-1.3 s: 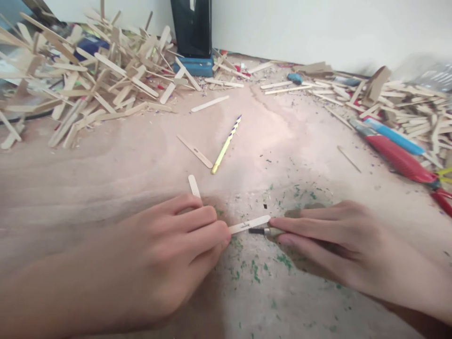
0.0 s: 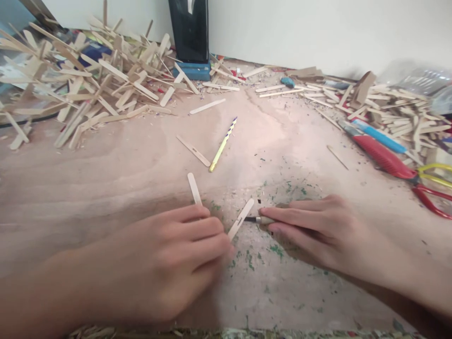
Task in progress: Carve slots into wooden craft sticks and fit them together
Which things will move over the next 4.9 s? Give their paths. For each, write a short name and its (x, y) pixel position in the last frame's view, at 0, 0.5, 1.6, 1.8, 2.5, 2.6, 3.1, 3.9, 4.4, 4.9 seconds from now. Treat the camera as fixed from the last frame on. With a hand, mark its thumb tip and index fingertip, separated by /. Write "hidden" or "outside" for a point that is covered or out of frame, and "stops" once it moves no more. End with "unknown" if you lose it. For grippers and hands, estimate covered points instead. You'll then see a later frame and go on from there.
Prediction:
wooden craft stick with slot: (239, 221) (242, 230) (243, 220) (241, 221) (240, 222) (240, 221) (240, 222) (245, 213) (248, 210) (251, 207)
craft knife with round handle: (272, 221) (274, 218) (276, 220) (273, 220) (271, 220) (271, 220) (269, 220) (275, 208) (277, 197) (279, 187)
left hand: (228, 261)/(220, 269) (211, 230)/(238, 223) (214, 238)/(231, 233) (216, 240)/(229, 235) (215, 243)/(226, 236) (214, 245)/(227, 236) (213, 245)/(226, 238) (213, 223)/(220, 231) unknown

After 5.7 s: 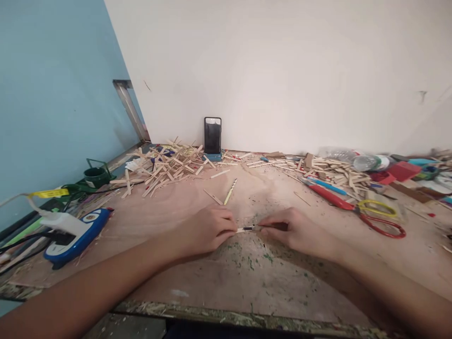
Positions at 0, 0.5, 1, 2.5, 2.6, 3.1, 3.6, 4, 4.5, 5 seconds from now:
craft knife with round handle: (261, 228) (260, 229) (260, 229) (260, 236) stops
left hand: (236, 241)/(234, 232) (232, 232)/(234, 241) (231, 231)/(233, 241) (245, 258)/(242, 221) stops
right hand: (257, 230)/(255, 234) (258, 231)/(253, 233) (257, 233)/(253, 235) (258, 237)/(253, 239) (257, 237)/(252, 239) (256, 240)/(248, 237) (256, 241)/(247, 237) (254, 242)/(246, 239) (255, 239)/(250, 238) (255, 238)/(249, 237)

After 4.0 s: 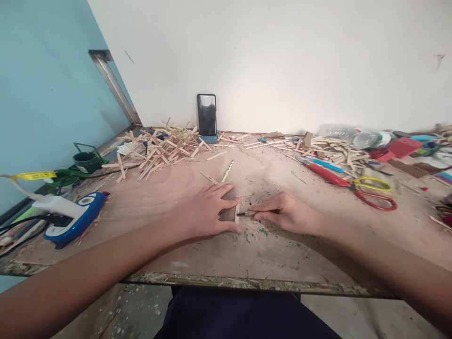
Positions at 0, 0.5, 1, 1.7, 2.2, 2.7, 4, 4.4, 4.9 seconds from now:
wooden craft stick with slot: (237, 214) (238, 215) (238, 215) (233, 197) (245, 196) (252, 214) (244, 218) stops
craft knife with round handle: (255, 213) (255, 213) (254, 212) (261, 197) (267, 185) (263, 189) (261, 199) (255, 205) (237, 205)
left hand: (242, 233)/(239, 201) (243, 232)/(240, 200) (243, 232)/(241, 201) (227, 203)/(223, 199) (232, 195)/(227, 203) (238, 216)/(231, 220) (231, 216)/(230, 224) stops
right hand: (251, 217)/(243, 216) (252, 215)/(247, 215) (252, 214)/(246, 214) (258, 198)/(257, 205) (264, 184)/(261, 193) (262, 187)/(259, 196) (256, 201)/(260, 210) (246, 206)/(251, 214) (221, 166)/(257, 203)

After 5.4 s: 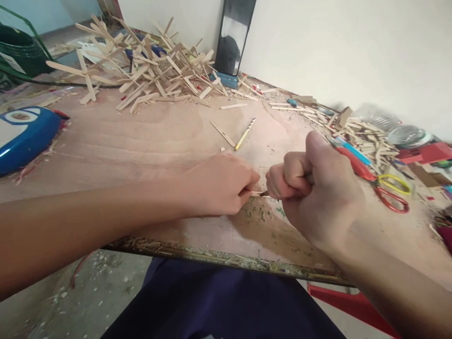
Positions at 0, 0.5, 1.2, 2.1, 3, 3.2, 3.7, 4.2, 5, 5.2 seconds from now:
craft knife with round handle: (284, 186) (290, 183) (301, 181) (290, 178) (316, 178) (312, 177) (305, 177) (304, 176) (297, 174) (299, 175)
left hand: (242, 189)/(239, 199) (243, 190)/(239, 199) (250, 192)/(238, 198) (253, 192)/(239, 196) (253, 188)/(237, 192) (251, 184)/(236, 190) (250, 181)/(238, 186) (250, 181)/(239, 187) (246, 181)/(239, 188) (246, 181)/(238, 188)
right hand: (296, 125)/(315, 190) (300, 135)/(323, 184) (339, 122)/(325, 179) (310, 129)/(321, 170) (375, 100)/(346, 178) (347, 114)/(342, 176) (343, 106)/(331, 176) (384, 80)/(335, 172) (304, 105)/(305, 179) (334, 94)/(305, 181)

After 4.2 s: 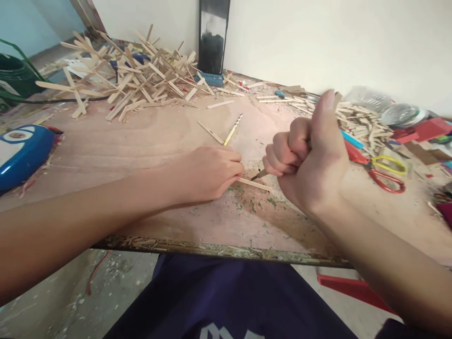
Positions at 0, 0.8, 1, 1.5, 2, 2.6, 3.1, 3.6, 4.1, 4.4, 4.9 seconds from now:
wooden craft stick with slot: (252, 184) (251, 183) (252, 183) (253, 184) (253, 184) (253, 183) (251, 184) (254, 193) stops
craft knife with round handle: (279, 163) (269, 161) (270, 161) (277, 157) (275, 158) (273, 159) (271, 161) (283, 170) (276, 174) (276, 177) (273, 178)
right hand: (325, 62)/(312, 157) (260, 95)/(282, 165) (279, 81)/(283, 167) (291, 61)/(303, 147) unknown

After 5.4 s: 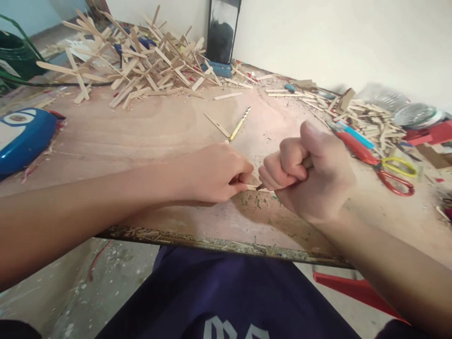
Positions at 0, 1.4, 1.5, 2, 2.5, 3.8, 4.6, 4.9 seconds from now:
wooden craft stick with slot: (257, 188) (262, 193) (261, 192) (261, 200) (258, 202) (256, 204) stops
craft knife with round handle: (284, 175) (307, 167) (305, 167) (305, 167) (295, 177) (289, 181) (288, 183) (291, 174)
left hand: (239, 185)/(233, 190) (242, 184)/(241, 192) (242, 184)/(240, 192) (243, 187)/(242, 198) (241, 188)/(242, 199) (247, 183)/(254, 196) stops
right hand: (296, 117)/(311, 177) (340, 98)/(336, 163) (336, 99)/(337, 165) (346, 98)/(335, 165) (318, 112)/(322, 175) (308, 118)/(318, 182) (306, 126)/(318, 186) (317, 110)/(325, 168)

